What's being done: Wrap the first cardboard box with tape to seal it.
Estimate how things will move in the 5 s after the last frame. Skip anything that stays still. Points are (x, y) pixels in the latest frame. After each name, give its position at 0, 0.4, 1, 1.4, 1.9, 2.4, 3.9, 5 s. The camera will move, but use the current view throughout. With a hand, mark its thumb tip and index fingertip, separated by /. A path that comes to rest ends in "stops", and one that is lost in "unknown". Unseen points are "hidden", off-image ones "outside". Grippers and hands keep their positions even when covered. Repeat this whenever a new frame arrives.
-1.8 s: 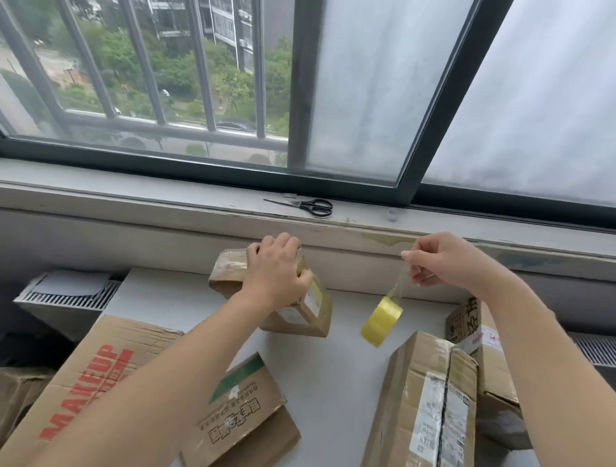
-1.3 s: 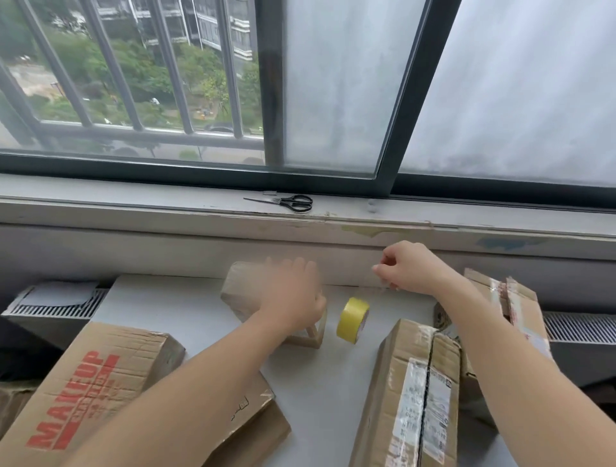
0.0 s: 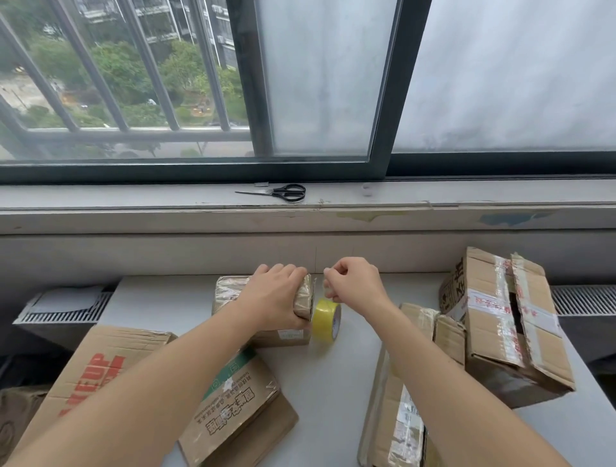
small cardboard box with white label: (262, 310) (260, 311) (260, 311) (259, 311) (255, 314) (255, 316) (258, 317) (249, 297)
yellow tape roll: (326, 321) (324, 318) (322, 321) (319, 323) (321, 319) (323, 316) (321, 320) (200, 224)
left hand: (311, 325)/(304, 272) (310, 324)/(298, 279) (311, 324)/(297, 281) (314, 323)/(303, 274) (296, 322)/(290, 289) (284, 299)/(289, 272) (287, 322)/(301, 281) (222, 306)/(208, 268)
right hand: (327, 272)/(327, 283) (313, 270)/(312, 281) (319, 274)/(319, 285) (296, 268)/(304, 279) (289, 278)/(296, 278) (277, 335)/(281, 313) (341, 311)/(336, 278) (227, 225)/(230, 195)

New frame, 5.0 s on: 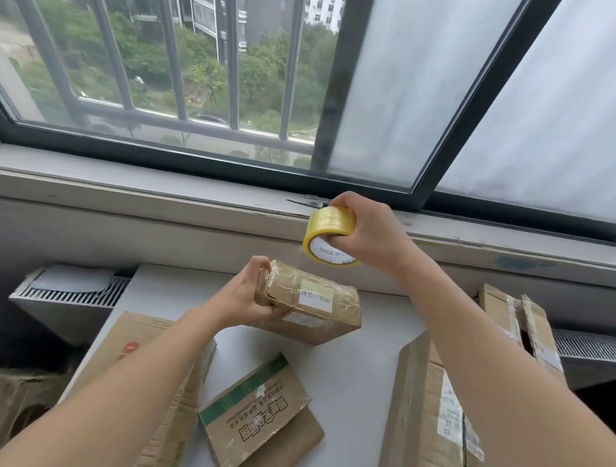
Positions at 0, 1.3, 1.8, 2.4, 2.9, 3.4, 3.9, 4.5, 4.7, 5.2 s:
small cardboard box with white label: (309, 304) (306, 317) (314, 316) (315, 319) (318, 321) stops
yellow tape roll: (332, 236) (223, 260) (260, 254) (369, 286) (372, 300) (370, 300) (369, 302) (357, 311) (359, 309) (366, 306)
left hand: (280, 309)/(272, 271) (291, 301)/(276, 290) (290, 301)/(275, 294) (292, 304)/(276, 293) (294, 310)/(278, 293) (295, 309)/(280, 294) (293, 299)/(281, 295) (290, 297)/(281, 296) (298, 300)/(281, 294) (346, 318)/(328, 294)
right hand: (325, 237)/(328, 210) (219, 251)/(202, 237) (261, 240)/(238, 232) (373, 280)/(340, 274) (376, 292)/(343, 288) (372, 295)/(341, 292) (378, 298)/(344, 294) (368, 302)/(353, 302) (368, 301)/(350, 301) (365, 297)/(348, 285)

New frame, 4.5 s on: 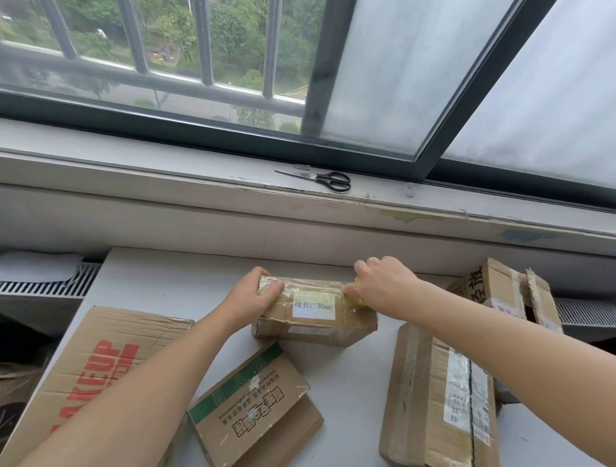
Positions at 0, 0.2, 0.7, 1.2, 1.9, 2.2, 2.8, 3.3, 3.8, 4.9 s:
small cardboard box with white label: (315, 311) (316, 310) (317, 310) (323, 309) (323, 307) (319, 305) (335, 301) (329, 297) (330, 287) (340, 291)
yellow tape roll: (359, 299) (361, 296) (367, 293) (416, 301) (396, 317) (389, 323) (404, 305) (338, 259) (400, 267) (417, 270)
left hand: (282, 282)/(272, 281) (292, 286)/(272, 278) (346, 304)/(324, 276) (347, 328)/(329, 262) (346, 326)/(343, 273) (348, 329)/(362, 282) (361, 319)/(381, 272) (305, 303)/(311, 252) (316, 300)/(311, 237) (323, 302)/(322, 244)
right hand: (369, 285)/(353, 286) (369, 285)/(349, 284) (366, 280)/(346, 267) (415, 305)/(385, 282) (400, 319)/(374, 290) (384, 324)/(373, 290) (409, 305)/(393, 265) (341, 268)/(330, 226) (402, 256)/(368, 232) (424, 272)/(396, 248)

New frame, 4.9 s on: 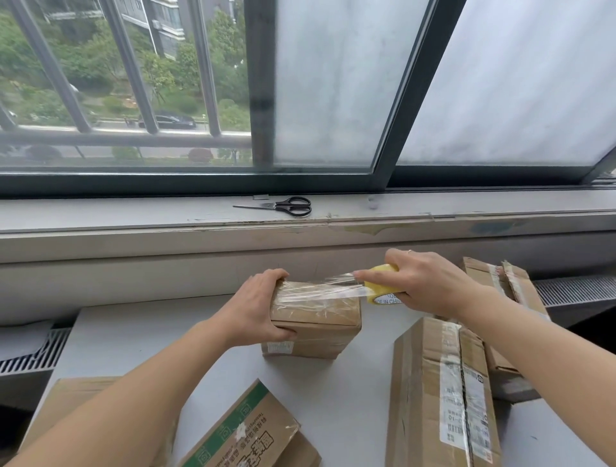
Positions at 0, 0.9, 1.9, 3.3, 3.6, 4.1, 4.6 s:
small cardboard box with white label: (313, 320) (313, 320) (341, 327) (280, 331) (280, 329) (274, 329) (315, 308)
yellow tape roll: (384, 286) (374, 307) (350, 282) (366, 317) (361, 318) (357, 323) (358, 281)
left hand: (296, 335)/(289, 274) (296, 331)/(294, 268) (327, 333)/(310, 276) (244, 354)/(235, 310) (246, 351)/(240, 307) (330, 356)/(318, 286) (326, 316)/(315, 265)
right hand: (393, 286)/(358, 268) (381, 317)/(355, 284) (355, 290)/(345, 236) (376, 337)/(337, 301) (362, 328)/(336, 295) (362, 343)/(338, 305) (358, 282)/(354, 240)

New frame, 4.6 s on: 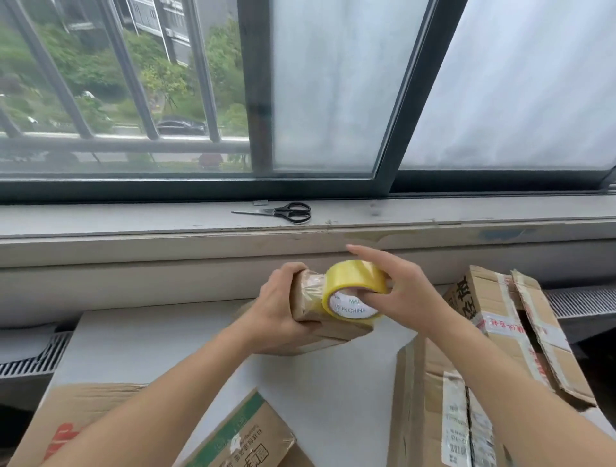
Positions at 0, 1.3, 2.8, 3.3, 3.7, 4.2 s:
small cardboard box with white label: (310, 318) (284, 326) (299, 332) (281, 339) (288, 334) (290, 333)
yellow tape roll: (354, 291) (368, 304) (313, 294) (273, 313) (352, 306) (381, 305)
left hand: (322, 326)/(311, 272) (261, 344)/(261, 294) (293, 335)/(281, 282) (258, 357)/(248, 308) stops
right hand: (354, 292)/(349, 248) (362, 306)/(327, 288) (320, 298)/(293, 257) (274, 308)/(234, 283) (352, 312)/(318, 291) (372, 303)/(340, 287)

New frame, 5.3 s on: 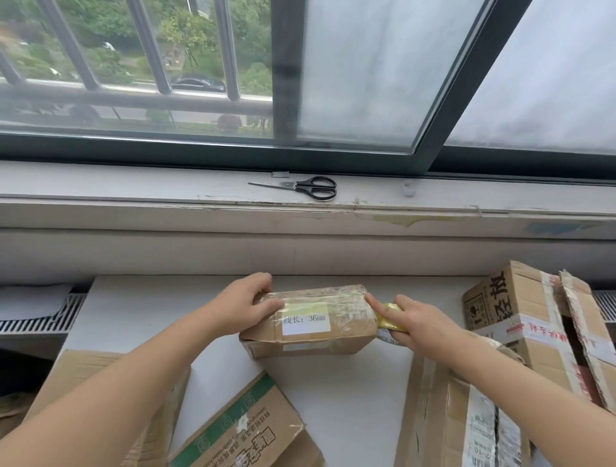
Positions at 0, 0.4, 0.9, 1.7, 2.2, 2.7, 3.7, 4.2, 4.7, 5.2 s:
small cardboard box with white label: (308, 321) (310, 321) (309, 325) (310, 321) (297, 317) (256, 295) (296, 319) (275, 323) (276, 321) (283, 323)
yellow tape roll: (391, 324) (388, 323) (394, 331) (387, 332) (382, 340) (337, 343) (359, 285) (391, 303) (377, 311) (405, 276)
left hand: (283, 299)/(266, 301) (346, 293)/(330, 290) (361, 315)/(355, 270) (301, 325)/(306, 292) (342, 348)/(367, 312) (279, 325)/(310, 316) (280, 336)/(271, 267) (249, 347)/(242, 283) (245, 347)/(242, 283) (254, 346)/(250, 283)
right hand: (386, 327)/(365, 290) (381, 328)/(366, 293) (389, 337)/(372, 299) (382, 328)/(374, 295) (381, 342)/(368, 300) (338, 347)/(335, 301) (362, 291)/(330, 241) (389, 307)/(355, 273) (376, 317)/(353, 272) (409, 279)/(371, 256)

